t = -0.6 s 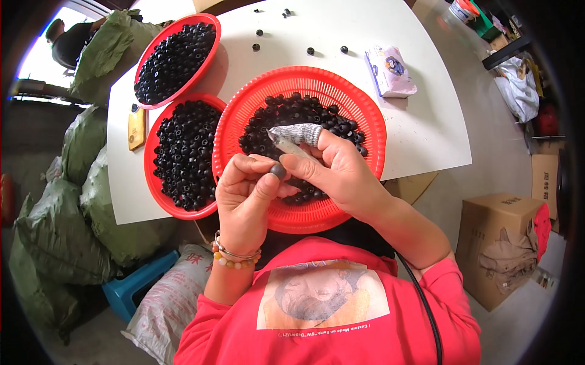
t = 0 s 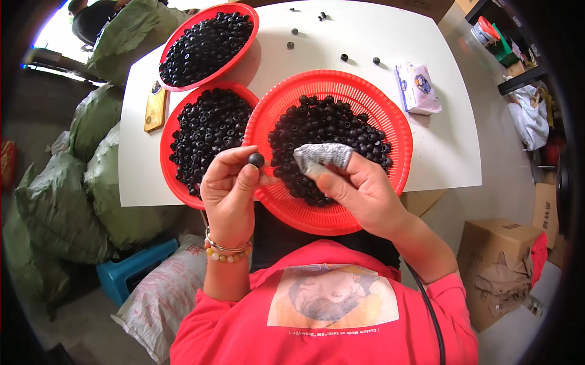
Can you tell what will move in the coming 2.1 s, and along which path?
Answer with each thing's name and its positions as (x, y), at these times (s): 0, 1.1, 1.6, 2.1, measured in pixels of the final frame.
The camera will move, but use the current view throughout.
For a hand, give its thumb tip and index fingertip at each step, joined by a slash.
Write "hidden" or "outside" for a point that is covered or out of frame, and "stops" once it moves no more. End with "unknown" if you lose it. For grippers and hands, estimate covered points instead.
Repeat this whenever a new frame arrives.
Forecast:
round black bead: (256, 160) (275, 167) (186, 152) hidden
small pale-handled trimming knife: (313, 168) (299, 159) (328, 155) (356, 150)
left hand: (250, 164)/(253, 149) (271, 172)/(271, 157) (185, 157)/(184, 149) (258, 159)/(254, 154)
right hand: (321, 178)/(307, 157) (308, 171)/(295, 155) (332, 167)/(322, 144) (357, 161)/(350, 134)

